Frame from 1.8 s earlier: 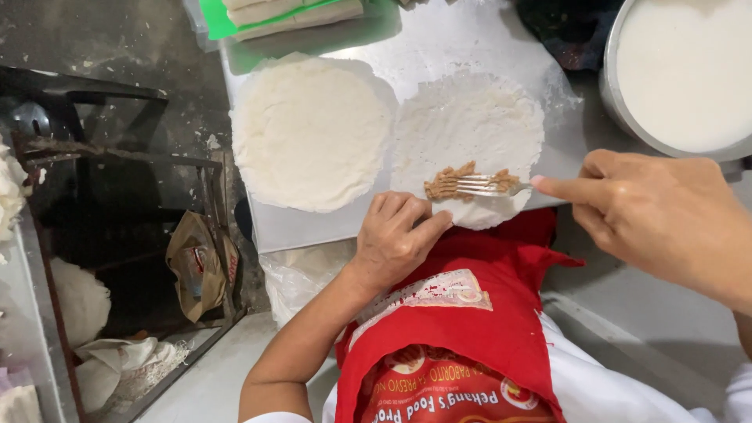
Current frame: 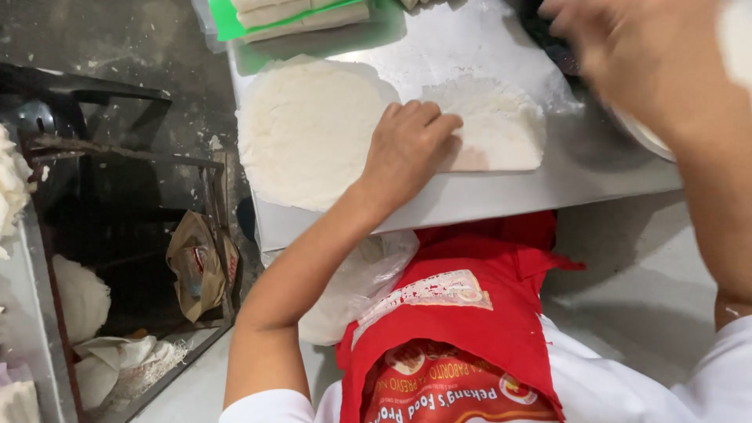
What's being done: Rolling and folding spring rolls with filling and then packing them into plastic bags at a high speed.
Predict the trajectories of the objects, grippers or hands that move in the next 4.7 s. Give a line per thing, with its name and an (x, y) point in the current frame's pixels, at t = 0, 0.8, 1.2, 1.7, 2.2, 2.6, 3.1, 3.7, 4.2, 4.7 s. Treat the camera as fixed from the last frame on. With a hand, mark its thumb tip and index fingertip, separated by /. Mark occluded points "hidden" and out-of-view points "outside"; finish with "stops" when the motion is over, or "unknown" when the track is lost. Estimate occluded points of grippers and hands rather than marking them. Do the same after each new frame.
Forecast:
single spring roll wrapper: (482, 127) (473, 126) (476, 125) (445, 126) (460, 121) (462, 124) (460, 126) (461, 126) (461, 124) (464, 120)
left hand: (454, 132)/(453, 128) (460, 174)/(459, 177) (445, 148)/(475, 148) (398, 162)/(408, 163) (442, 159)/(449, 160) (428, 155)/(442, 166) (436, 156)/(450, 168) (437, 159)/(452, 167) (419, 164)/(449, 170) (455, 143)/(441, 148)
right hand: (565, 17)/(565, 36) (478, 175)/(477, 174) (514, 170)/(513, 149) (471, 156)/(454, 156) (484, 163)/(460, 162) (696, 114)/(638, 97) (529, 96)/(471, 85) (516, 81)/(445, 63) (533, 90)/(487, 52) (467, 158)/(469, 147)

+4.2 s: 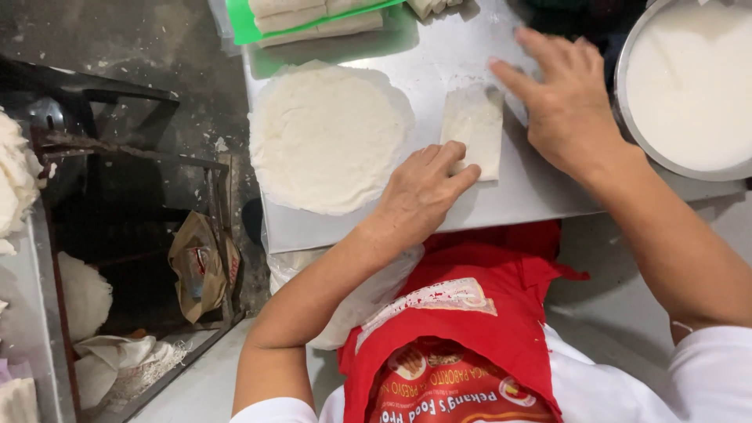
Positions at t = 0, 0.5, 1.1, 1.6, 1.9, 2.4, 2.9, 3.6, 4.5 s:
single spring roll wrapper: (472, 133) (475, 128) (474, 122) (474, 118) (476, 115) (482, 101) (484, 80) (444, 74) outside
left hand: (429, 171)/(460, 178) (466, 151)/(451, 155) (455, 140)/(449, 149) (445, 128)/(444, 137) (439, 119)/(447, 125) (432, 98)/(451, 109) (470, 86)/(454, 69) (423, 45)/(421, 77) outside
right hand: (544, 101)/(499, 63) (477, 166)/(479, 156) (480, 146)/(478, 147) (481, 134)/(480, 132) (493, 118)/(486, 117) (504, 104)/(491, 91) (483, 104)/(494, 51) (465, 84)/(459, 58) outside

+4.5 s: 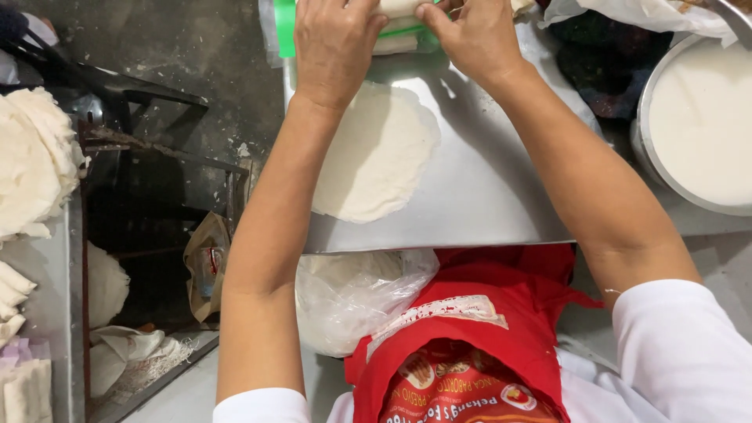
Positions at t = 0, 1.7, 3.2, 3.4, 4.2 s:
stack of round wrappers: (374, 153) (366, 150) (354, 300) stops
green plastic tray: (353, 24) hidden (361, 25) (371, 50) (475, 169)
batch of spring rolls: (388, 19) hidden (364, 20) (373, 44) (476, 169)
left hand: (380, 19)/(365, 14) (334, 147)/(306, 133) (282, 37)/(268, 35) (296, 79)/(298, 71) (448, 204)/(405, 117)

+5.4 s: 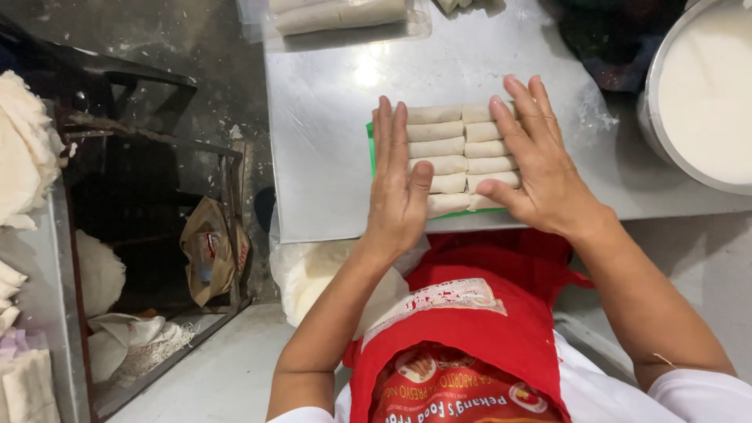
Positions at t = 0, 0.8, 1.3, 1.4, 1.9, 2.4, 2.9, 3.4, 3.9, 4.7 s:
green plastic tray: (461, 160) (462, 162) (500, 176) (501, 178) (512, 180) (553, 184) (558, 185) (561, 185) (557, 187) (550, 179)
batch of spring rolls: (461, 159) (470, 159) (507, 175) (506, 177) (518, 178) (563, 182) (568, 183) (571, 182) (568, 183) (564, 176)
labeled plastic bag of rolls: (341, 16) hidden hidden hidden (356, 20) (423, 40) (444, 30) (455, 33) (427, 60) (432, 63)
right hand: (484, 186)/(497, 100) (409, 223)/(382, 133) (457, 262)/(423, 146) (469, 262)/(423, 148) (468, 233)/(442, 132) (508, 223)/(508, 116) (509, 223)/(509, 118) (516, 223)/(512, 116) (522, 225)/(515, 121) (509, 232)/(497, 114)

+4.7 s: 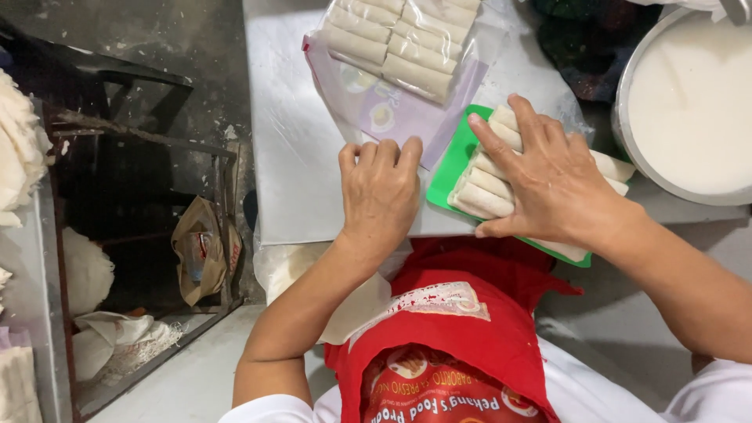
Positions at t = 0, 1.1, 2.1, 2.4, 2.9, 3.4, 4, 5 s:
green plastic tray: (524, 186) (513, 198) (476, 185) (466, 179) (444, 171) (424, 171) (342, 126) (363, 143)
batch of spring rolls: (537, 183) (523, 195) (485, 181) (475, 174) (454, 171) (436, 171) (350, 117) (360, 136)
labeled plastic bag of rolls: (399, 71) (385, 76) (377, 76) (370, 78) (363, 78) (356, 88) (360, 92) (361, 97)
left hand: (389, 160)/(410, 153) (392, 175)/(415, 146) (369, 199)/(380, 149) (367, 187)/(373, 182) (391, 193)/(394, 185) (383, 194)/(384, 189) (378, 194)/(379, 187) (247, 93)/(264, 50)
right hand: (486, 237)/(472, 121) (489, 239)/(454, 148) (451, 222)/(414, 124) (438, 212)/(411, 105) (404, 196)/(393, 86) (474, 259)/(507, 136) (384, 189)/(435, 96) (412, 197)/(432, 106)

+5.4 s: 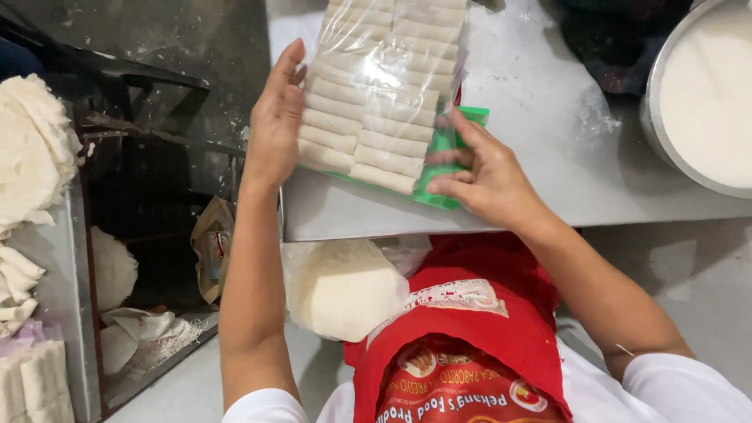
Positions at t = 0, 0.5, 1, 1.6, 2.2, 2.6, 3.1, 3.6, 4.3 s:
green plastic tray: (402, 147) (413, 161) (413, 161) (403, 193) (482, 45) (462, 6) (462, 6) (462, 6) hidden
batch of spring rolls: (368, 132) (357, 116) (332, 104) (329, 106) (325, 111) (326, 110) (357, 84) (368, 85) (360, 89)
labeled plastic bag of rolls: (378, 89) (371, 83) (361, 81) (361, 80) (352, 87) (360, 86) (405, 94) (414, 93) (408, 96)
left hand: (301, 92)/(300, 47) (403, 171)/(429, 146) (402, 144)/(386, 90) (392, 133)/(396, 98) (417, 106)/(381, 52) (418, 166)/(402, 93) (423, 170)/(428, 123) (428, 205)/(425, 176) (435, 207)/(420, 183)
right hand: (432, 188)/(451, 107) (471, 135)/(483, 95) (425, 167)/(421, 141) (429, 204)/(438, 236) (534, 93)/(535, 111) (463, 86)/(459, 16) (480, 186)/(485, 124) (454, 189)/(423, 166) (409, 210)/(407, 164)

